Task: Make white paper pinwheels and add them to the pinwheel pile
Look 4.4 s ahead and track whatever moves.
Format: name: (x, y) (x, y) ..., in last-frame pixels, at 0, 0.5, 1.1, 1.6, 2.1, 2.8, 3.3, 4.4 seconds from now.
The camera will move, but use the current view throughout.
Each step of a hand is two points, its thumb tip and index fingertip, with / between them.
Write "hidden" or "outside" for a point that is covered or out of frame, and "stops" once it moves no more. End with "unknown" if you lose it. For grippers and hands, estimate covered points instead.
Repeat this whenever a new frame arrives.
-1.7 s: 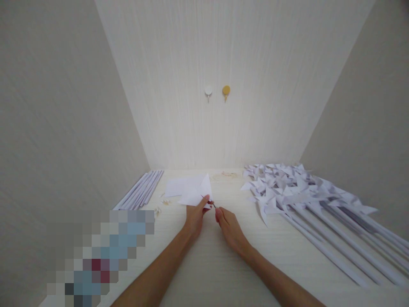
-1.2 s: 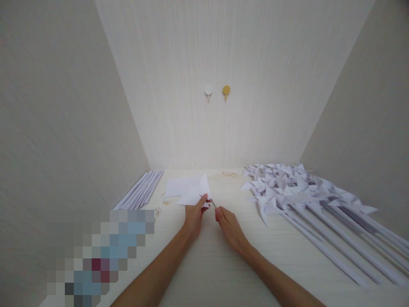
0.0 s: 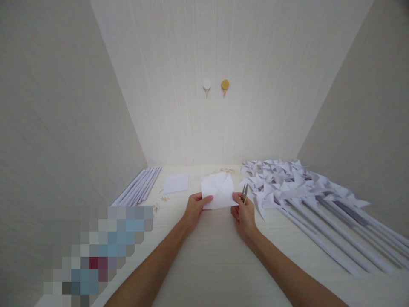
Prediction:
white paper square with diagonal cuts: (217, 191) (208, 186) stops
small metal thread snips: (244, 195) (242, 194) (226, 202) (225, 202) (227, 201) stops
left hand: (214, 197)/(215, 196) (210, 193)/(209, 189) (211, 194)/(210, 191) (214, 196)/(211, 193) (215, 197)/(212, 195) (213, 194)/(209, 194) (214, 195)/(210, 197) (215, 195)/(212, 197)
right hand: (233, 193)/(235, 198) (234, 190)/(228, 198) (214, 203)/(219, 210) (215, 205)/(220, 212) (216, 206)/(222, 212) (214, 206)/(216, 207) stops

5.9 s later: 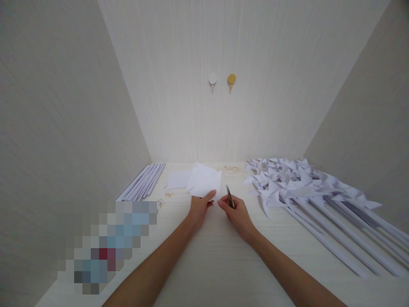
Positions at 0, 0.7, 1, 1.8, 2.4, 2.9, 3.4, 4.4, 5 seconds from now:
white paper square with diagonal cuts: (204, 180) (197, 181) (199, 181) (198, 181) (199, 181) (196, 182) (218, 200) (206, 181) (216, 185)
small metal thread snips: (230, 198) (217, 200) (217, 200) (217, 200) (217, 200) (224, 196) (211, 171) (185, 178) (185, 178)
left hand: (216, 191)/(212, 188) (210, 187)/(206, 186) (212, 188)/(209, 187) (211, 188)/(208, 187) (212, 188)/(209, 188) (209, 187)/(205, 185) (208, 220)/(218, 219) (206, 200)/(209, 200) (220, 197)/(218, 194)
right hand: (218, 200)/(221, 205) (218, 200)/(220, 214) (219, 199)/(220, 213) (218, 199)/(219, 214) (218, 200)/(218, 214) (226, 197)/(222, 208) (208, 175)/(207, 174) (206, 181)/(205, 182) (221, 194)/(221, 200)

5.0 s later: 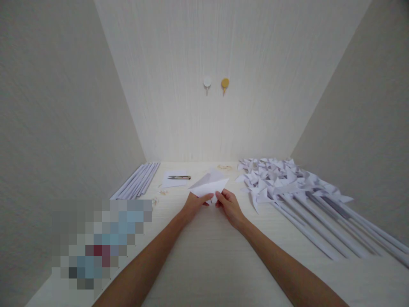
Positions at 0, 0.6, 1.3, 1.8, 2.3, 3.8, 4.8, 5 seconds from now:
left hand: (214, 194)/(212, 191) (209, 190)/(207, 183) stops
right hand: (215, 192)/(214, 197) (210, 199)/(212, 203) (210, 204)/(213, 204) (208, 201)/(213, 204) (209, 200)/(213, 204) (220, 190)/(223, 193) (208, 203)/(208, 204) (209, 204)/(208, 203)

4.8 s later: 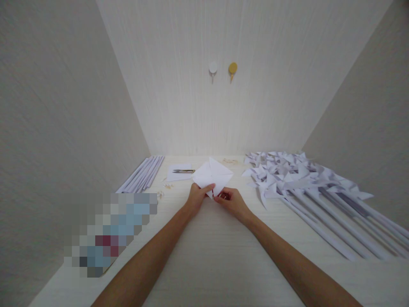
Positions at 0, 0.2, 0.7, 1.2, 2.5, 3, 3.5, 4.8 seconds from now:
right hand: (214, 198)/(214, 198) (215, 198)/(214, 198) (214, 198)/(213, 196) (214, 197)/(217, 201) (227, 183)/(231, 189) (218, 189)/(223, 200) (216, 192)/(216, 195) (213, 197)/(215, 200)

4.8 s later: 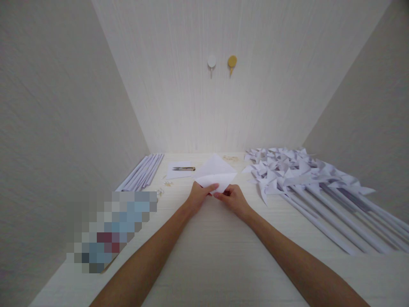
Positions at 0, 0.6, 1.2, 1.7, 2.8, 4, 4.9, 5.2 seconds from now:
left hand: (219, 185)/(216, 177) (217, 183)/(214, 178) (213, 179)/(211, 173) (217, 182)/(214, 176) (208, 176)/(206, 176) (216, 183)/(214, 174) stops
right hand: (213, 194)/(215, 198) (217, 187)/(219, 196) (215, 191)/(217, 192) (215, 192)/(220, 197) (222, 184)/(225, 190) (219, 185)/(221, 194) (216, 189)/(217, 192) (218, 187)/(221, 196)

